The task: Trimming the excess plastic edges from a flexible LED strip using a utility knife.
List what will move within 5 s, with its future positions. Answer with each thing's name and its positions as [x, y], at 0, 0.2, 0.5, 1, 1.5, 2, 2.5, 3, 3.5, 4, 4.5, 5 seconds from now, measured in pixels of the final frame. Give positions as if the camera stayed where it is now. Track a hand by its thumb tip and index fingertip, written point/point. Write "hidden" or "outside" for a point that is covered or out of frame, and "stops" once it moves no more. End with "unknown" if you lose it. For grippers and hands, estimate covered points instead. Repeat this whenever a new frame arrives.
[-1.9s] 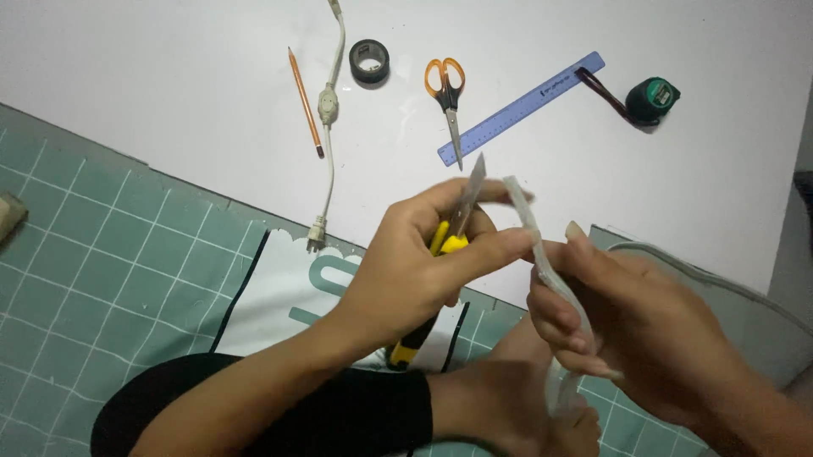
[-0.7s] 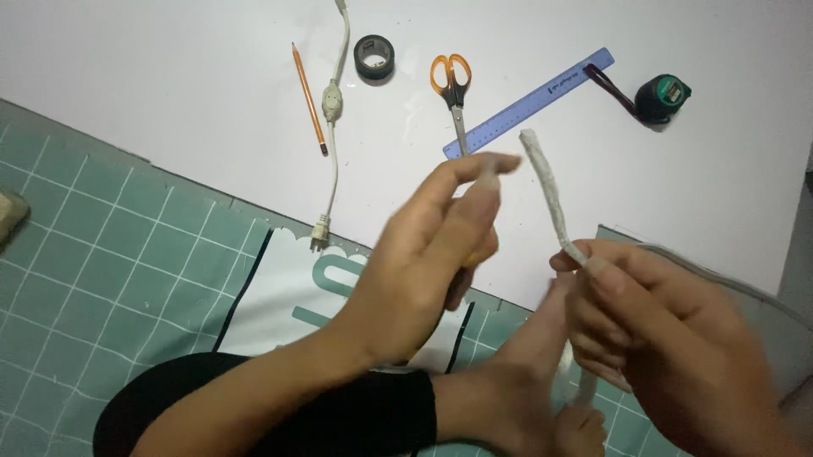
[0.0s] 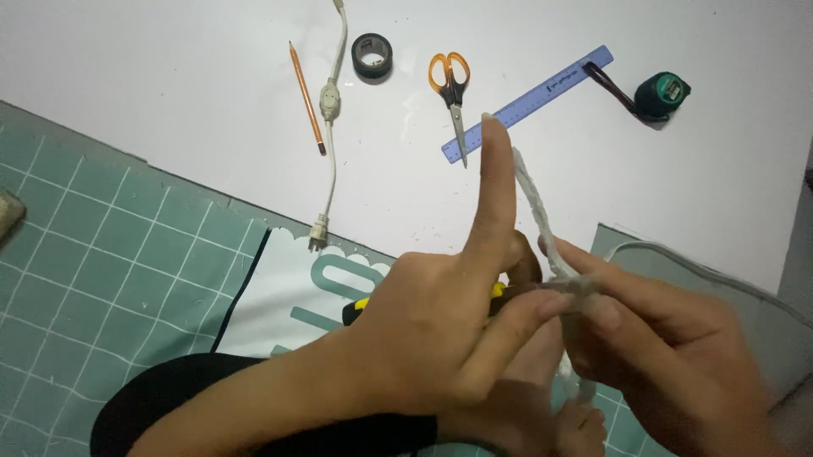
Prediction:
yellow and black utility knife: [500, 293] [505, 309] [498, 307] [495, 313] [498, 305] [492, 310] [487, 312] [499, 306] [477, 269] [453, 247] [459, 250] [501, 303]
white flexible LED strip: [559, 264] [559, 261] [559, 260] [555, 265] [556, 262] [553, 264] [555, 271] [560, 270] [567, 278] [562, 273] [578, 256] [554, 269]
left hand: [548, 296]/[490, 132] [557, 328]/[495, 138] [547, 322]/[487, 130] [539, 315]/[513, 135] [542, 309]/[529, 136] [531, 320]/[533, 140] [540, 326]/[552, 143] [535, 318]/[557, 150] [547, 276]/[548, 192] [518, 238]/[538, 213] [518, 242]/[510, 136] [559, 303]/[493, 154]
right hand: [601, 309]/[553, 255] [604, 305]/[557, 259] [601, 313]/[553, 259] [589, 307]/[545, 261] [585, 298]/[545, 272] [584, 303]/[548, 317] [585, 318]/[543, 279] [579, 309]/[545, 281] [605, 236]/[524, 246] [580, 249]/[512, 278] [624, 279]/[544, 281] [612, 295]/[531, 231]

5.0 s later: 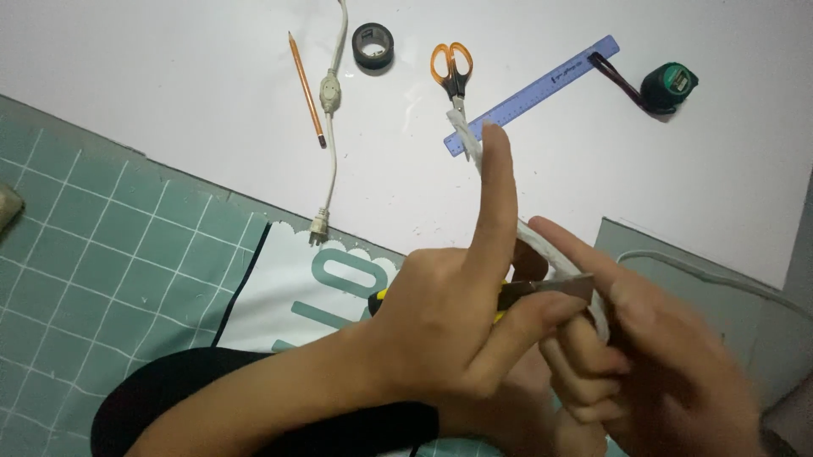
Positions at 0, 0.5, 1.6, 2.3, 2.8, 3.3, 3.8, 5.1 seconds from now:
yellow and black utility knife: [504, 297] [511, 295] [535, 309] [538, 295] [545, 274] [529, 288] [539, 306] [550, 312]
white flexible LED strip: [559, 261] [566, 263] [582, 254] [577, 255] [560, 242] [583, 242] [584, 268] [598, 277]
left hand: [565, 297]/[497, 142] [560, 293]/[497, 139] [533, 342]/[545, 156] [562, 308]/[550, 149] [555, 297]/[550, 153] [555, 300]/[520, 152] [560, 320]/[549, 161] [572, 328]/[590, 181]
right hand: [619, 288]/[535, 223] [589, 317]/[562, 233] [609, 286]/[563, 221] [616, 285]/[556, 225] [609, 283]/[552, 233] [614, 283]/[555, 221] [605, 300]/[543, 274] [616, 308]/[539, 296]

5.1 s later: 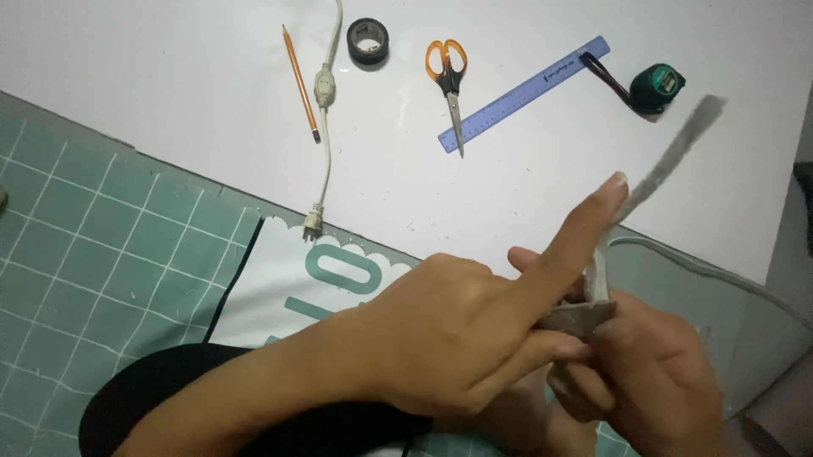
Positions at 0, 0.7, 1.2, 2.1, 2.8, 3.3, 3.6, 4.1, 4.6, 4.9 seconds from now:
yellow and black utility knife: [554, 320] [567, 320] [513, 299] [509, 283] [520, 325] [522, 325] [554, 299] [557, 308] [545, 295] [549, 297]
white flexible LED strip: [597, 282] [605, 280] [587, 247] [609, 279] [574, 287] [575, 285] [630, 253] [640, 263] [614, 250] [617, 252]
left hand: [576, 337]/[596, 188] [587, 338]/[594, 205] [573, 306]/[562, 159] [545, 299]/[521, 145] [578, 338]/[556, 153] [564, 347]/[536, 153] [558, 324]/[583, 191] [581, 331]/[611, 200] [571, 319]/[595, 193] [570, 321]/[599, 196]
right hand: [616, 313]/[538, 299] [610, 297]/[528, 278] [619, 277]/[574, 270] [651, 303]/[595, 260] [609, 319]/[553, 274] [598, 317]/[556, 272] [677, 279]/[602, 226] [674, 326]/[605, 235] [638, 291]/[587, 225] [638, 297]/[586, 223]

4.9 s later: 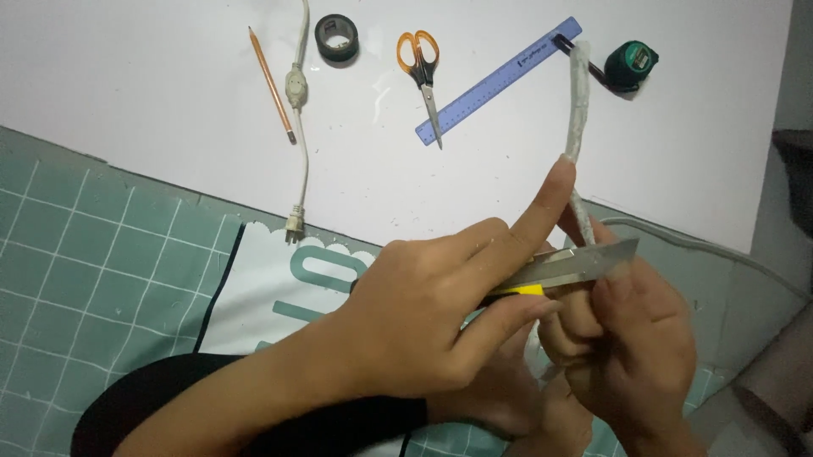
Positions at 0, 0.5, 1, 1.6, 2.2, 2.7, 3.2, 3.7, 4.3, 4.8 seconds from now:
yellow and black utility knife: [516, 281] [519, 281] [515, 284] [519, 285] [523, 290] [517, 288] [525, 291] [530, 291] [454, 206] [445, 211]
white flexible LED strip: [586, 231] [589, 228] [581, 231] [586, 236] [590, 240] [590, 236] [593, 240] [590, 245] [588, 242] [545, 250]
left hand: [538, 303]/[558, 176] [547, 294]/[566, 178] [534, 310]/[557, 177] [543, 302]/[563, 183] [544, 303]/[566, 187] [543, 314]/[568, 178] [550, 305]/[575, 187] [548, 296]/[574, 192] [493, 209]/[511, 140] [503, 226]/[510, 192]
right hand: [607, 275]/[556, 205] [614, 274]/[563, 260] [602, 276]/[564, 212] [604, 284]/[571, 235] [610, 287]/[576, 241] [610, 291]/[571, 239] [609, 288]/[564, 252] [614, 287]/[587, 337] [630, 240]/[545, 221] [587, 248]/[506, 235]

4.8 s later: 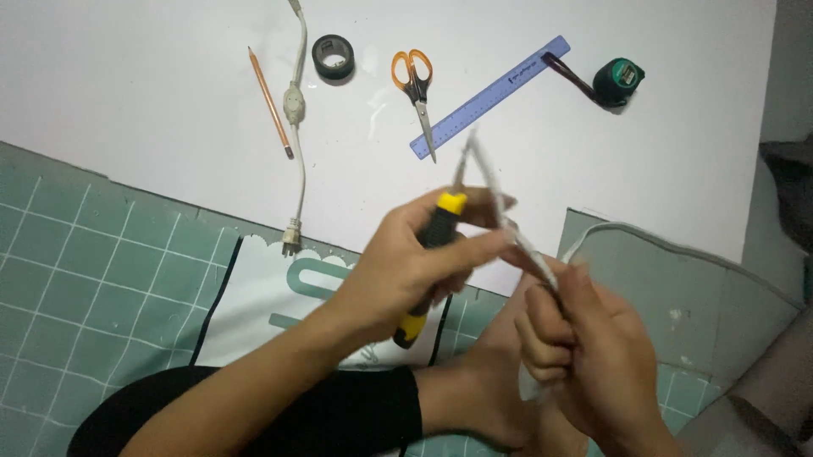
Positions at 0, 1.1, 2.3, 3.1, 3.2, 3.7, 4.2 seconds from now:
yellow and black utility knife: [441, 228] [416, 217] [487, 293] stops
white flexible LED strip: [539, 264] [517, 274] [551, 262] [550, 253] stops
left hand: [495, 243]/[503, 209] [480, 219]/[477, 184] [551, 306]/[532, 181] [548, 296]/[539, 184] [545, 295]/[539, 181] [541, 296]/[529, 173] [544, 287]/[542, 185]
right hand: [580, 262]/[501, 250] [561, 300]/[515, 314] [615, 314]/[536, 251] [589, 291]/[538, 244] [583, 288]/[535, 240] [580, 285]/[532, 230] [584, 281]/[536, 241]

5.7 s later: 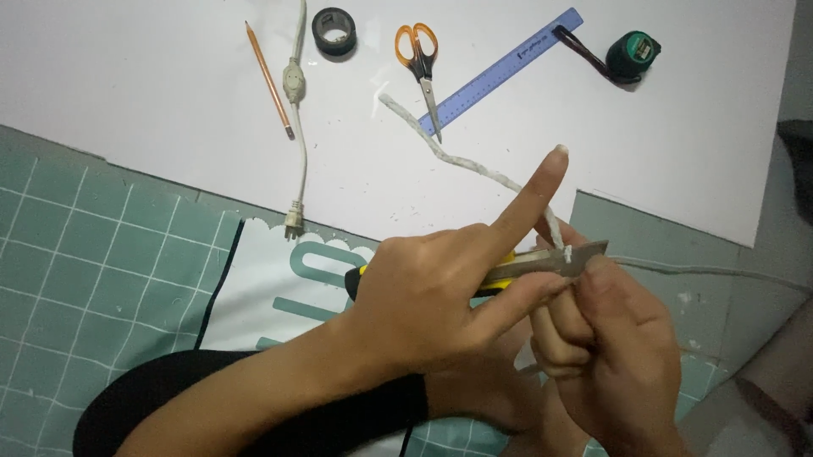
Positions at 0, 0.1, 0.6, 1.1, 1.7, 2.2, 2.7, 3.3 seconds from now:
yellow and black utility knife: [495, 275] [490, 269] [472, 248] [405, 178] [408, 182] [429, 200] [438, 226] [439, 243]
white flexible LED strip: [555, 232] [556, 230] [563, 265] [565, 237] [570, 267] [605, 307] [500, 313] [531, 271]
left hand: [561, 282]/[548, 161] [559, 279]/[547, 155] [515, 267]/[524, 215] [471, 189]/[450, 183] [476, 210]/[465, 193] [493, 224]/[495, 219] [473, 180]/[476, 175] [463, 173]/[452, 177]
right hand: [595, 273]/[539, 224] [590, 268]/[538, 213] [669, 204]/[520, 244] [596, 307]/[583, 313] [674, 337]/[617, 364] unknown

